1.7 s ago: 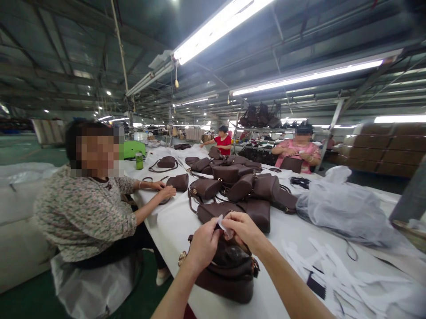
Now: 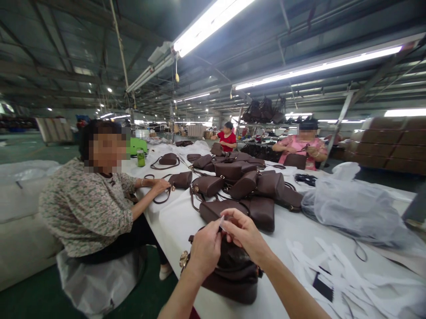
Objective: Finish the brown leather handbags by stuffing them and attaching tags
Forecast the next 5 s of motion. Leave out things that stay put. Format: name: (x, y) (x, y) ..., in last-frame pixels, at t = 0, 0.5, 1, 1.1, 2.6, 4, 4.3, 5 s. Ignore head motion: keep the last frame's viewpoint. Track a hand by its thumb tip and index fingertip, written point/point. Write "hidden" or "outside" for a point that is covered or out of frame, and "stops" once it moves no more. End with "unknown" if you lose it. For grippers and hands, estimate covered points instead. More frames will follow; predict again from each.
brown leather handbag: (228, 270) (228, 272) (229, 269) (229, 269) (229, 268) hidden (226, 258) (228, 262)
left hand: (220, 231)/(227, 220) (220, 233)/(229, 229) (217, 234)/(227, 233) (220, 231)/(227, 232) (216, 270)/(225, 255) unknown
right hand: (221, 221)/(221, 218) (220, 223)/(224, 224) (221, 218)/(223, 219) (221, 223)/(222, 223) (219, 232)/(224, 236) unknown

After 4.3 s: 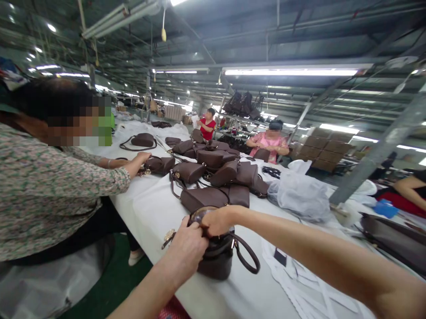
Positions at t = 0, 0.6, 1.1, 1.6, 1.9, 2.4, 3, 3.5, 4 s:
brown leather handbag: (214, 248) (219, 254) (218, 244) (220, 243) (223, 243) (222, 249) (220, 257) (239, 248) (240, 251)
left hand: (201, 253)/(203, 253) (218, 237)/(221, 233) (198, 217)/(211, 211) (227, 247)/(239, 232) (230, 239)/(238, 232) (231, 240)/(234, 242) (204, 217)/(209, 221) (215, 230)/(215, 235) (215, 242)/(216, 231)
right hand: (203, 237)/(206, 238) (220, 214)/(206, 211) (239, 240)/(235, 226) (243, 232)/(236, 233) (244, 231)/(239, 236) (243, 245)/(236, 236) (229, 241)/(231, 241) (258, 235)/(254, 221) (232, 238)/(223, 228)

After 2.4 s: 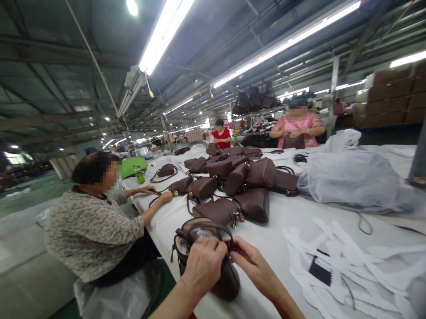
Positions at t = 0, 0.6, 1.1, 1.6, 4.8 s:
brown leather handbag: (208, 261) (211, 270) (229, 259) (225, 262) hidden
left hand: (220, 251)/(223, 254) (191, 231)/(195, 234) (199, 242)/(200, 247) (203, 254)/(205, 243) (207, 245)/(209, 240)
right hand: (229, 255)/(223, 247) (222, 253)/(227, 253) (254, 243)/(251, 228) (219, 249)/(209, 240) (292, 214)/(291, 213)

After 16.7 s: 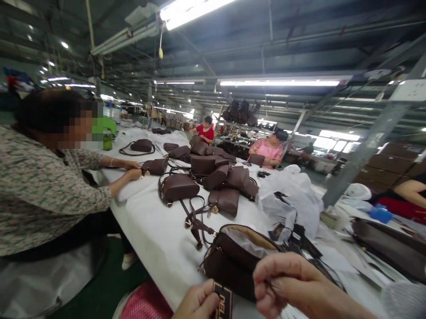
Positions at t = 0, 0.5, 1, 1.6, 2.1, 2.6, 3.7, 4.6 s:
brown leather handbag: (238, 261) (239, 268) (237, 270) (240, 268) (239, 265) (239, 265) (242, 264) (253, 258)
black hang tag: (222, 301) (233, 251) (237, 263) (221, 257) (221, 256) (220, 258) hidden hidden
left hand: (223, 299)/(228, 309) (212, 241)/(216, 240) (213, 240)/(217, 235) (216, 238)/(215, 236) (196, 238)/(194, 243) (200, 224)/(200, 227) (198, 225)/(198, 226) (203, 224)/(204, 226)
right hand: (265, 287)/(254, 284) (231, 223)/(227, 229) (224, 226)/(218, 224) (214, 231)/(206, 219) (215, 229)/(209, 231) (209, 227)/(209, 232) (223, 263)/(214, 259) (209, 232)/(208, 234)

